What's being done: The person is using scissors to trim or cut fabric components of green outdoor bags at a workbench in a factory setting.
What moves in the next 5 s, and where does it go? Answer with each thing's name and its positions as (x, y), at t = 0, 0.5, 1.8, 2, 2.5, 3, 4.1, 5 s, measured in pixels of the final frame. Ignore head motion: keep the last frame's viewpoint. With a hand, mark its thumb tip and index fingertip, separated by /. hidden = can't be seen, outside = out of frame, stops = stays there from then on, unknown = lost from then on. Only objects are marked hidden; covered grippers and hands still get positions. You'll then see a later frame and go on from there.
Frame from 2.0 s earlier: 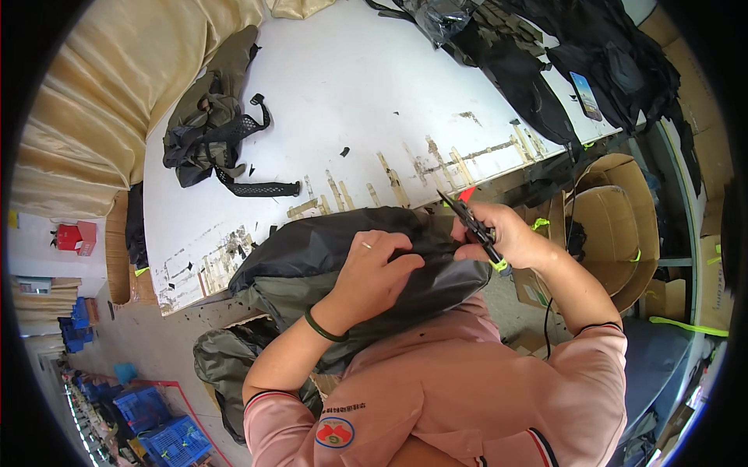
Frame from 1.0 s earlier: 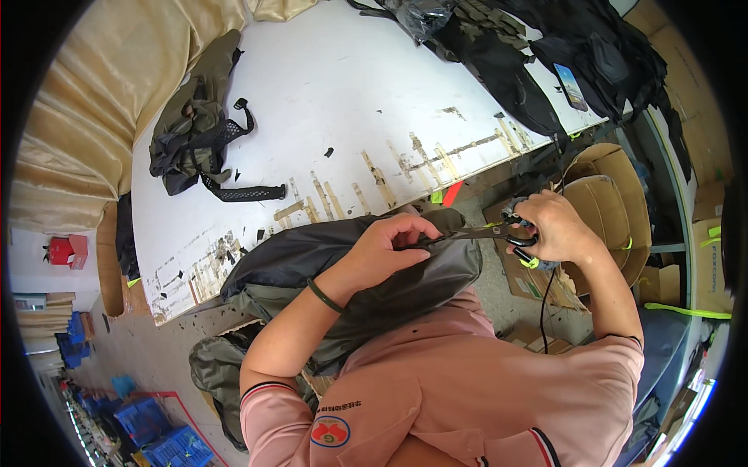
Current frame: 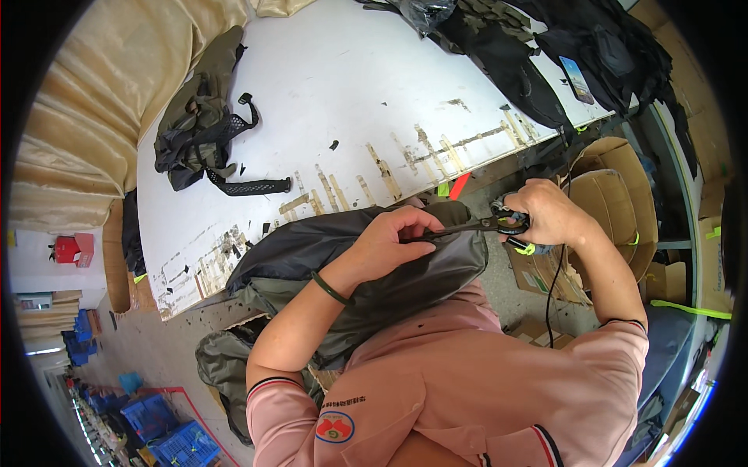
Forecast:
black scissors with neon yellow handle wrap: (487, 223) (467, 179) (433, 210) (432, 207) (409, 215) (408, 219) (409, 216) (394, 185)
olive green and black bag: (356, 276) (364, 273) (343, 295) (342, 296) (338, 296) (337, 298) (335, 299) (340, 284)
left hand: (431, 252)/(437, 233) (359, 254)/(350, 238) (363, 263)/(361, 257) (362, 261)/(360, 255) (363, 259)/(356, 240) (365, 261)/(358, 238) (365, 262)/(358, 234) (302, 286)/(288, 275)
right hand: (509, 235)/(522, 216) (454, 214)/(460, 200) (460, 225)/(465, 192) (459, 225)/(464, 188) (442, 228)/(445, 193) (437, 232)/(440, 196) (435, 230)/(443, 199) (417, 195)/(413, 172)

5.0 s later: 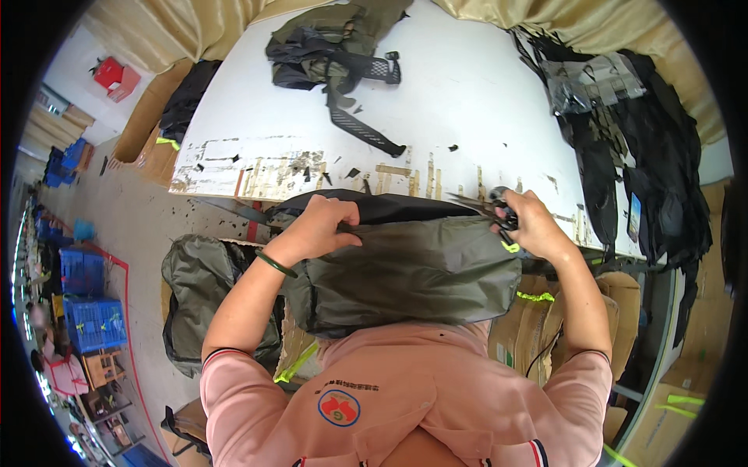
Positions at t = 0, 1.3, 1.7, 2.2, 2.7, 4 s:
black scissors with neon yellow handle wrap: (491, 211) (381, 219) (377, 222) (379, 221) (406, 112) (546, 135)
olive green and black bag: (397, 263) (380, 279) (377, 280) (374, 280) (304, 272) (205, 293)
olive green and black bag: (318, 55) (318, 55) (318, 55) (318, 55) (318, 55) (419, 139)
left hand: (356, 244)/(350, 227) (338, 237)/(339, 232) (339, 239)/(339, 233) (339, 240)/(341, 233) (175, 323)/(172, 313) (326, 95)/(297, 92)
right hand: (502, 230)/(512, 211) (397, 247)/(418, 216) (391, 247)/(410, 216) (393, 249)/(418, 226) (398, 139)/(419, 130) (533, 163)/(550, 161)

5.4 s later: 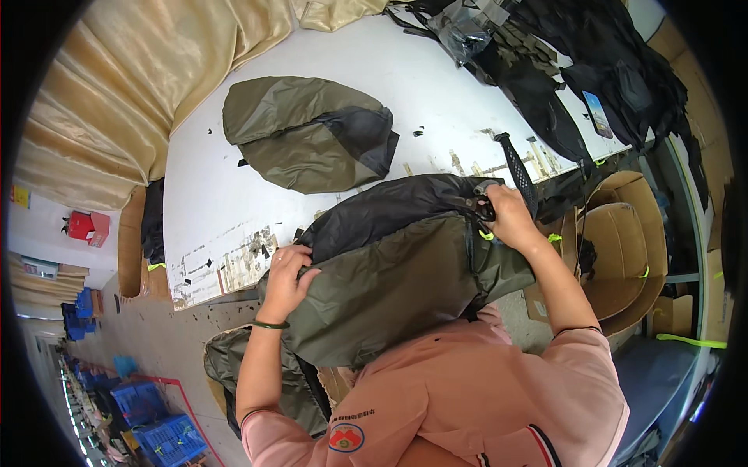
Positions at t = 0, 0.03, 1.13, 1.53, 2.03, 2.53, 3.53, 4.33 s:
black scissors with neon yellow handle wrap: (472, 207) (471, 205) (366, 234) (351, 248) (347, 252) (341, 254) (380, 222) (333, 268)
olive green and black bag: (392, 271) (392, 271) (361, 292) (358, 299) (354, 302) (353, 303) (353, 304) (351, 313)
left hand: (318, 273)/(309, 260) (315, 273)/(306, 262) (312, 286)/(300, 271) (317, 292)/(300, 270) (319, 294)/(303, 264) (321, 292)/(304, 261) (288, 299)/(290, 281) (306, 309)/(304, 286)
right hand: (485, 215)/(490, 203) (486, 213)/(491, 202) (392, 255)/(398, 219) (376, 265)/(381, 232) (370, 272)/(375, 238) (366, 271)/(367, 235) (391, 245)/(399, 222) (358, 287)/(363, 251)

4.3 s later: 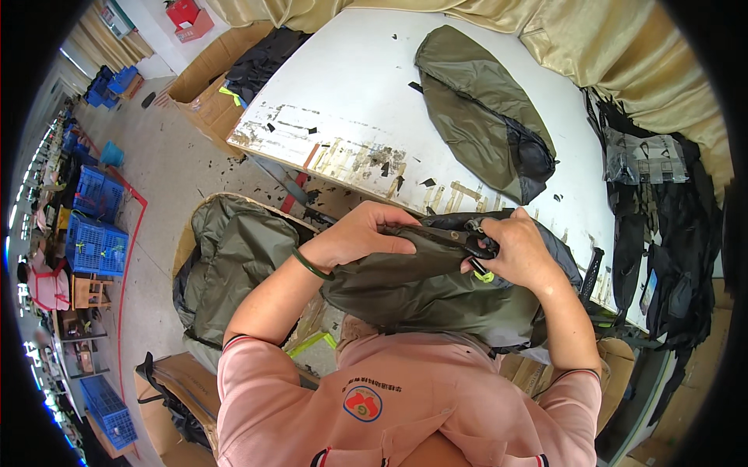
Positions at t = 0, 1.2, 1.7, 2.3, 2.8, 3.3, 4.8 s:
black scissors with neon yellow handle wrap: (458, 237) (470, 231) (616, 69) hidden (537, 357) (576, 308) (581, 308)
olive green and black bag: (438, 284) (440, 286) (470, 143) (590, 160) (489, 277) (508, 294) (517, 301)
left hand: (412, 251)/(424, 230) (417, 261)/(428, 239) (409, 316)/(419, 291) (206, 115)/(234, 95) (479, 218)/(487, 201) (555, 276)/(563, 266) (553, 292)/(561, 284)
right hand: (466, 269)/(493, 246) (464, 265)/(491, 243) (564, 19)/(567, 13) (699, 294)/(703, 290) (524, 353)/(531, 359) (562, 330)/(579, 326) (577, 326)/(594, 322)

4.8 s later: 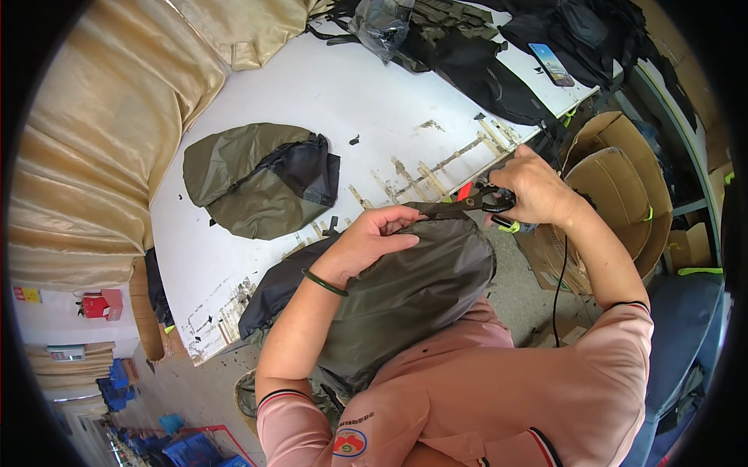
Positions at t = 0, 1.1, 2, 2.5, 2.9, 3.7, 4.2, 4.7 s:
black scissors with neon yellow handle wrap: (477, 202) (472, 197) (440, 198) (448, 204) (421, 228) (424, 228) (414, 237) (425, 226)
olive green and black bag: (392, 292) (390, 297) (374, 302) (364, 317) (355, 325) stops
left hand: (417, 243)/(424, 219) (422, 245)/(428, 221) (381, 260)/(371, 243) (372, 279)/(368, 275) (374, 283)/(371, 280) (380, 296)/(380, 275) stops
right hand: (496, 217)/(507, 194) (499, 208)/(506, 183) (443, 228)/(448, 217) (460, 228)/(465, 202) (453, 233)/(445, 199) (454, 241)/(451, 205) (446, 249)/(441, 213) (459, 242)/(451, 202)

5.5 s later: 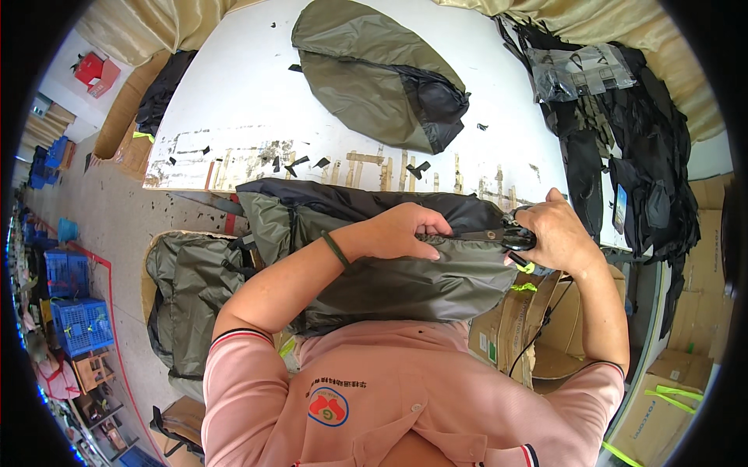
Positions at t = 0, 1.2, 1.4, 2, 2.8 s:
black scissors with neon yellow handle wrap: (494, 236) (539, 214) (533, 208) (352, 218) (345, 210)
olive green and black bag: (380, 266) (392, 256) (386, 256) (348, 274) (339, 274)
left hand: (435, 259)/(448, 239) (322, 227)/(317, 215) (303, 235)/(301, 223) (297, 246)/(297, 240) (294, 248)/(290, 241)
right hand: (515, 261)/(532, 237) (549, 232)/(559, 223) (540, 225)/(552, 217) (373, 246)/(393, 212) (373, 230)/(384, 206)

